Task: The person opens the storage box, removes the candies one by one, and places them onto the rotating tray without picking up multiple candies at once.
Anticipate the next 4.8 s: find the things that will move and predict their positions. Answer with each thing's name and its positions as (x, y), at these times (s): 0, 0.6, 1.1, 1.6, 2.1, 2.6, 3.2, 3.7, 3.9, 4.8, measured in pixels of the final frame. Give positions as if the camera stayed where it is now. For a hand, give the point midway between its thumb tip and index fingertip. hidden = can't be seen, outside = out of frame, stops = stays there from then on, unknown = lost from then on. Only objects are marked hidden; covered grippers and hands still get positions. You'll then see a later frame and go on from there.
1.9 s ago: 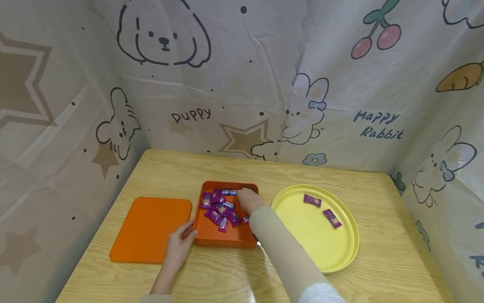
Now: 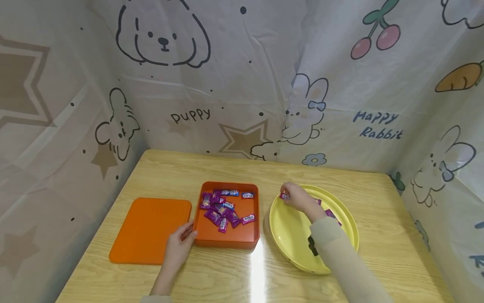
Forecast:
small pink wrapped candy: (285, 196) (311, 207) (312, 209) (311, 209) hidden hidden (314, 211) stops
right hand: (276, 195) (301, 205) (302, 207) (302, 207) (295, 196) (270, 189) (240, 201) (236, 215) stops

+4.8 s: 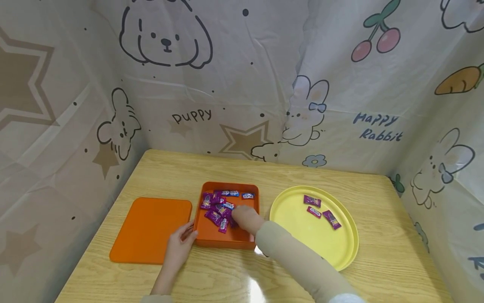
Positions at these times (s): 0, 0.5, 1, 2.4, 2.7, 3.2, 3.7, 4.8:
small pink wrapped candy: hidden hidden hidden (247, 198) (262, 187) (293, 190) (297, 198) (297, 201)
right hand: (235, 218) (235, 216) (237, 217) (242, 199) (255, 188) (285, 191) (292, 200) (292, 198)

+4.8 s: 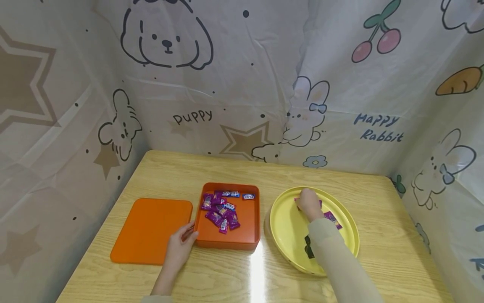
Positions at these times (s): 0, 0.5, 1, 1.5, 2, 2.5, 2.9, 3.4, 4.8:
purple wrapped candy: (233, 221) (233, 221) (233, 221) (233, 221) hidden hidden hidden hidden (289, 194)
right hand: (293, 199) (280, 181) (247, 190) (229, 212) (225, 217) (224, 217) (224, 218) (229, 214) (281, 194)

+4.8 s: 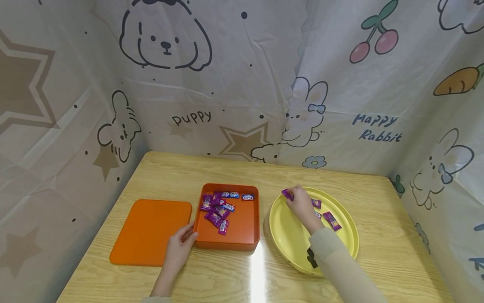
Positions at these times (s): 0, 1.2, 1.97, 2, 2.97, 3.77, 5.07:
purple wrapped candy: (288, 194) (290, 208) (292, 211) stops
right hand: (280, 194) (284, 208) (276, 189) (274, 189) (222, 214) (217, 226) (219, 222)

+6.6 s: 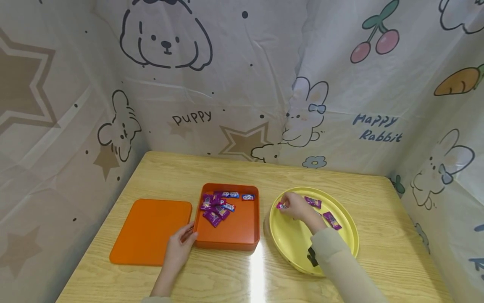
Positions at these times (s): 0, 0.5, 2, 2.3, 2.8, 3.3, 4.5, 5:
small pink wrapped candy: (282, 205) (281, 214) (284, 218) stops
right hand: (274, 205) (275, 213) (269, 195) (253, 189) (226, 195) (212, 209) stops

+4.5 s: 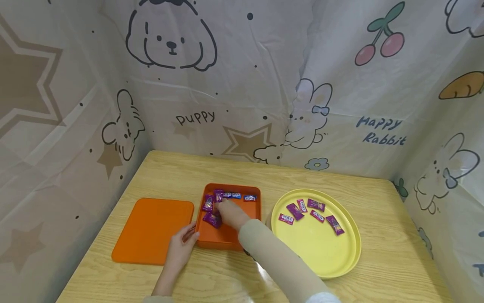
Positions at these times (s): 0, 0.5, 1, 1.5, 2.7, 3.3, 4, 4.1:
purple wrapped candy: (218, 212) (219, 214) (229, 205) (258, 201) (317, 222) (318, 225) stops
right hand: (215, 212) (216, 212) (225, 203) (253, 199) (309, 221) (311, 222) (301, 211) (296, 205)

